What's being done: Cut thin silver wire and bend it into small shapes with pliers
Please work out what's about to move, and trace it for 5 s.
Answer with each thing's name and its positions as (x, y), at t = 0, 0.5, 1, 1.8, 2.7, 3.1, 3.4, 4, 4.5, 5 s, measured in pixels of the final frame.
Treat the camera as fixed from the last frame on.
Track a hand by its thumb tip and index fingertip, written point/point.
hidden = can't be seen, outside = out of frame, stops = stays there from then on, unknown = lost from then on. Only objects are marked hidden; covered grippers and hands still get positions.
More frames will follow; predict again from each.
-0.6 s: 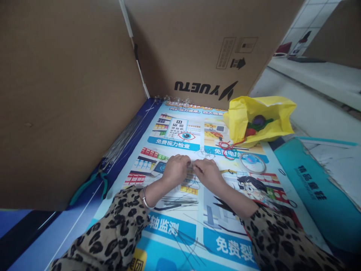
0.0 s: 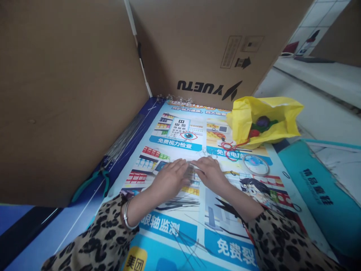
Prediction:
left hand: (188, 179)/(190, 165) (188, 189)/(190, 168) (191, 185)/(192, 165) (190, 186)/(193, 171) (189, 181)/(194, 164) (191, 190)/(198, 188) (190, 187)/(192, 186) (188, 184)/(189, 186) (186, 183)/(193, 184) (186, 183)/(195, 183)
right hand: (197, 169)/(190, 162) (195, 171)/(191, 165) (194, 172)/(191, 164) (197, 175)/(192, 165) (200, 164)/(198, 162) (198, 175)/(200, 176) (199, 173)/(198, 175) (202, 184)/(195, 182) (202, 178)/(195, 180) (203, 175)/(195, 178)

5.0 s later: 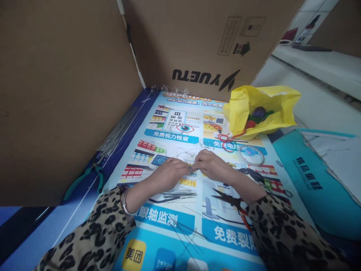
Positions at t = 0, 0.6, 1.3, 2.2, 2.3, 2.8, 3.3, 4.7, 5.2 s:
left hand: (184, 175)/(192, 175) (183, 174)/(193, 173) (177, 168)/(182, 166) (173, 159)/(175, 160) (171, 155)/(173, 156) (187, 151)/(188, 153) (187, 154)/(188, 155) (169, 142)/(173, 144) (166, 150)/(174, 154)
right hand: (200, 167)/(192, 171) (200, 166)/(195, 171) (195, 176)/(195, 172) (198, 165)/(195, 165) (199, 160)/(194, 157) (194, 164)/(189, 156) (194, 167)/(189, 157) (199, 160)/(192, 153) (202, 167)/(192, 169)

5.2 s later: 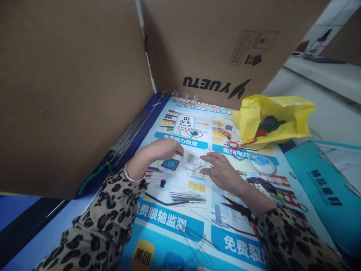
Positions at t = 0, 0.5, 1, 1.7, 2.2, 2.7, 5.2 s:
left hand: (176, 153)/(184, 158) (176, 164)/(183, 169) (189, 163)/(196, 152) unknown
right hand: (211, 173)/(201, 174) (213, 167)/(204, 168) (208, 165)/(202, 156) unknown

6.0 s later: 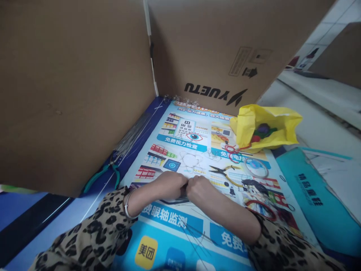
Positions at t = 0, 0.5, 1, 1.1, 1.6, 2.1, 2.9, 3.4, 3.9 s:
short silver wire piece: (187, 185) (190, 186) (194, 183) (195, 182) (200, 178) (197, 179) (195, 176) stops
left hand: (184, 190)/(182, 189) (184, 187)/(182, 190) (189, 189)/(187, 191) (188, 189)/(187, 191) (192, 184)/(193, 186) (190, 186)/(190, 187) (196, 177)/(193, 176) (199, 175)/(194, 176) (199, 175)/(193, 176)
right hand: (194, 190)/(194, 195) (199, 192)/(195, 191) (200, 187)/(198, 191) (200, 187)/(198, 191) (205, 183)/(201, 186) (202, 184)/(198, 186) (197, 180)/(198, 178) stops

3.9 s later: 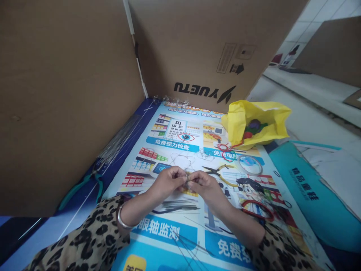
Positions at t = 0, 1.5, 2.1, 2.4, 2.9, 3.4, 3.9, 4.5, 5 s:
short silver wire piece: (187, 178) (165, 169) hidden hidden hidden hidden hidden hidden hidden
short silver wire piece: hidden (187, 204) (189, 189) (188, 187) (189, 184) (188, 183) (188, 181) stops
left hand: (190, 178)/(184, 180) (162, 171)/(163, 173) (180, 190)/(178, 194) (178, 191)/(177, 196) (183, 193)/(182, 195) (180, 192)/(180, 195) (178, 189)/(179, 191) (178, 180)/(183, 183) (187, 181)/(183, 180)
right hand: (188, 183)/(191, 181) (201, 205)/(198, 211) (201, 194)/(200, 198) (197, 194)/(197, 198) (197, 190)/(195, 195) (194, 191)/(191, 192) (196, 186)/(191, 188) (194, 186)/(192, 185) (190, 185)/(191, 181)

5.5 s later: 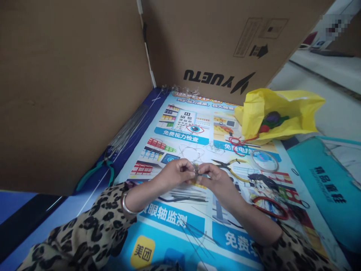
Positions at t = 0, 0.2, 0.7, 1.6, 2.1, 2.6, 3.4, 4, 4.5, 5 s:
yellow-handled pliers: (226, 166) (226, 166) (226, 166) (226, 166) (226, 166) (226, 166) (230, 167) (246, 151) (215, 166) (213, 168)
short silver wire piece: (196, 171) (178, 162) (169, 157) hidden hidden hidden hidden hidden hidden hidden
left hand: (196, 174)/(193, 173) (176, 162)/(179, 164) (166, 161)/(166, 164) (166, 161)/(166, 164) (166, 161)/(167, 164) (165, 156)/(164, 161) (151, 149)/(153, 150) (145, 146)/(145, 148) (146, 152)/(146, 154) (141, 155)/(142, 157)
right hand: (198, 177)/(200, 174) (200, 175)/(199, 173) (245, 158)/(244, 162) (224, 143)/(220, 146) (226, 141)/(220, 140) (233, 158)/(230, 154) (231, 170)/(229, 168) (246, 152)/(240, 150) (213, 169)/(210, 165) (212, 172)/(210, 167)

